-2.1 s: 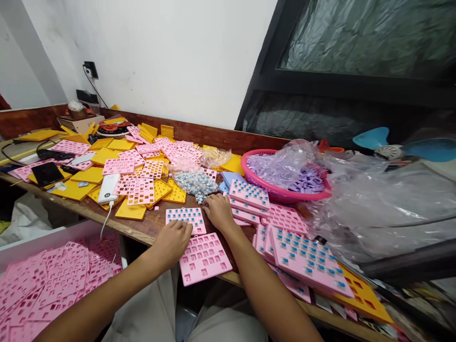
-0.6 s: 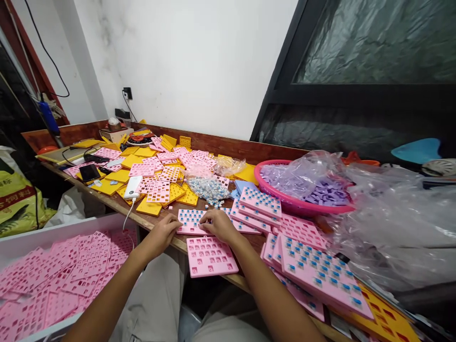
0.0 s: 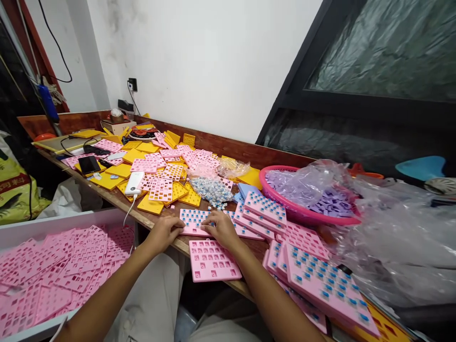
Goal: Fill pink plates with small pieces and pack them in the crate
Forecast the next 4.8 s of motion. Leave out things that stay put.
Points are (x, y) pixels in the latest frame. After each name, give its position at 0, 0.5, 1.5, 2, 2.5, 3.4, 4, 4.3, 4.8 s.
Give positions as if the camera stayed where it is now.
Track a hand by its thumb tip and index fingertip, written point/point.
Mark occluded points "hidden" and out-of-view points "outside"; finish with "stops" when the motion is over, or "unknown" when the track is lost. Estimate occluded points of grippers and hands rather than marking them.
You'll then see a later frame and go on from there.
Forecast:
left hand: (182, 228)/(185, 228) (182, 239)/(189, 231) (201, 229)/(204, 223) (198, 233)/(196, 231) (197, 229)/(197, 230) (197, 231)/(195, 232) (195, 238)/(197, 235) (203, 211)/(205, 212) (217, 204)/(217, 204)
right hand: (202, 225)/(202, 226) (205, 229)/(203, 232) (215, 211)/(208, 205) (215, 214)/(211, 214) (203, 227)/(199, 225) (202, 226)/(201, 228) (213, 220)/(207, 217) (224, 220)/(219, 217) (224, 222)/(216, 220)

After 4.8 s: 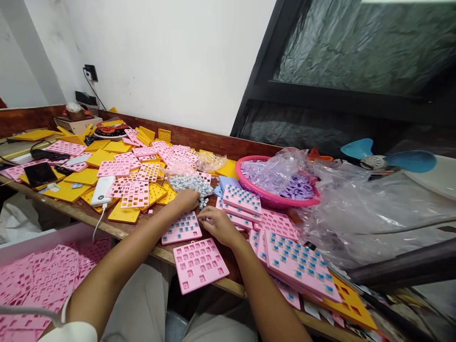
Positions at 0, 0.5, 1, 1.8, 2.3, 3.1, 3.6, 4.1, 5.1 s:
pink plate filled with blue pieces: (180, 227) (179, 227) (177, 224) (178, 225) (178, 218) (224, 193) (242, 196) stops
pink plate with square holes: (199, 264) (199, 264) (199, 264) (197, 263) (200, 258) (193, 250) (182, 234) stops
left hand: (197, 203)/(197, 202) (187, 212)/(188, 209) (181, 240)/(186, 230) (181, 240)/(186, 220) (181, 231)/(181, 205) (224, 199)/(226, 188) (192, 209)/(197, 207) (175, 213)/(178, 213) (172, 217)/(172, 222)
right hand: (203, 221)/(195, 221) (198, 234)/(192, 234) (196, 231)/(192, 233) (196, 291)/(197, 244) (207, 275)/(203, 249) (189, 270)/(200, 241) (201, 213)/(198, 210) (201, 208)/(201, 207) (201, 210)/(195, 211)

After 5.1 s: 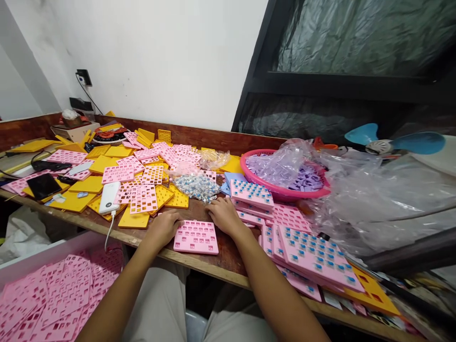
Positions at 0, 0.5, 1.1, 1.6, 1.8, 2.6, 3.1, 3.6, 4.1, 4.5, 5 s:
left hand: (182, 221)/(182, 225) (186, 213)/(185, 215) (189, 187)/(191, 185) (189, 199)/(192, 197) (187, 199)/(191, 197) (189, 204)/(191, 207) (193, 202)/(195, 204) (188, 222)/(189, 223) (186, 223)/(191, 223) (188, 227)/(190, 226) (197, 204)/(195, 205)
right hand: (210, 210)/(204, 211) (194, 220)/(192, 217) (194, 218)/(191, 218) (194, 218)/(191, 219) (193, 221)/(191, 221) (214, 199)/(213, 198) (200, 216)/(195, 213) (199, 226)/(197, 223) (197, 224)/(194, 224) (197, 218)/(195, 215) (206, 212)/(200, 210)

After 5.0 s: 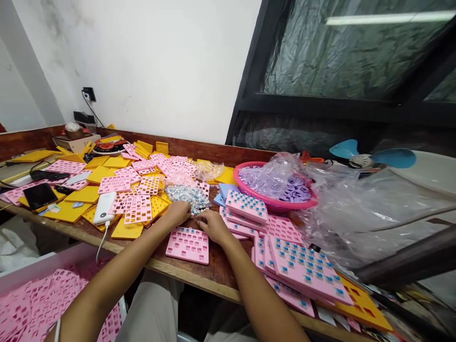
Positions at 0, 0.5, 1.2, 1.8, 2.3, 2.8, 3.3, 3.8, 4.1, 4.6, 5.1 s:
left hand: (191, 214)/(189, 214) (175, 230)/(181, 226) (173, 232)/(178, 233) (176, 244)/(179, 240) (179, 211)/(183, 212) (182, 212)/(186, 211) (183, 213)/(188, 215) (187, 216)/(188, 220) (186, 231)/(184, 234) (186, 234)/(183, 235) (181, 237)/(178, 239)

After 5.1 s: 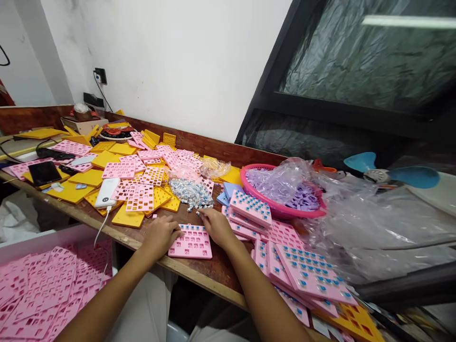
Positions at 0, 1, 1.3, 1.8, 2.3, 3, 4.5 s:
left hand: (182, 231)/(179, 232) (181, 222)/(187, 220) (175, 235)/(179, 233) (178, 236)/(181, 238) (180, 237)/(180, 240) (190, 210)/(191, 208) (183, 233)/(192, 231)
right hand: (204, 219)/(197, 213) (199, 231)/(188, 228) (190, 233)/(183, 229) (189, 233)/(182, 230) (190, 233)/(186, 231) (191, 233)/(188, 235) (195, 234)/(190, 231)

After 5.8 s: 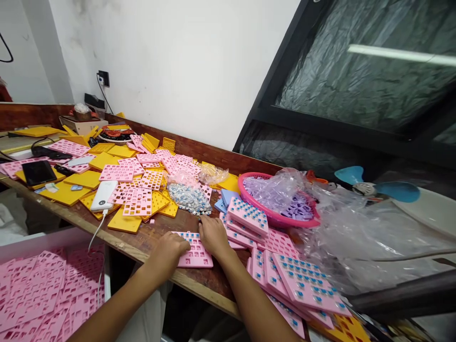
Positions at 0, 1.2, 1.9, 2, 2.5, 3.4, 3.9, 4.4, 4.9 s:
left hand: (184, 247)/(185, 253) (182, 261)/(190, 254) (182, 242)/(189, 240) (182, 243)/(188, 241) (185, 243)/(187, 245) (183, 244)/(184, 245) (183, 251)/(184, 250) (180, 223)/(184, 226) (185, 223)/(186, 225)
right hand: (200, 223)/(198, 218) (190, 223)/(188, 218) (197, 233)/(191, 231) (198, 242)/(191, 238) (195, 243)/(191, 240) (191, 240)/(188, 237) (190, 240)/(189, 241) (205, 235)/(200, 232) (199, 245)/(197, 244)

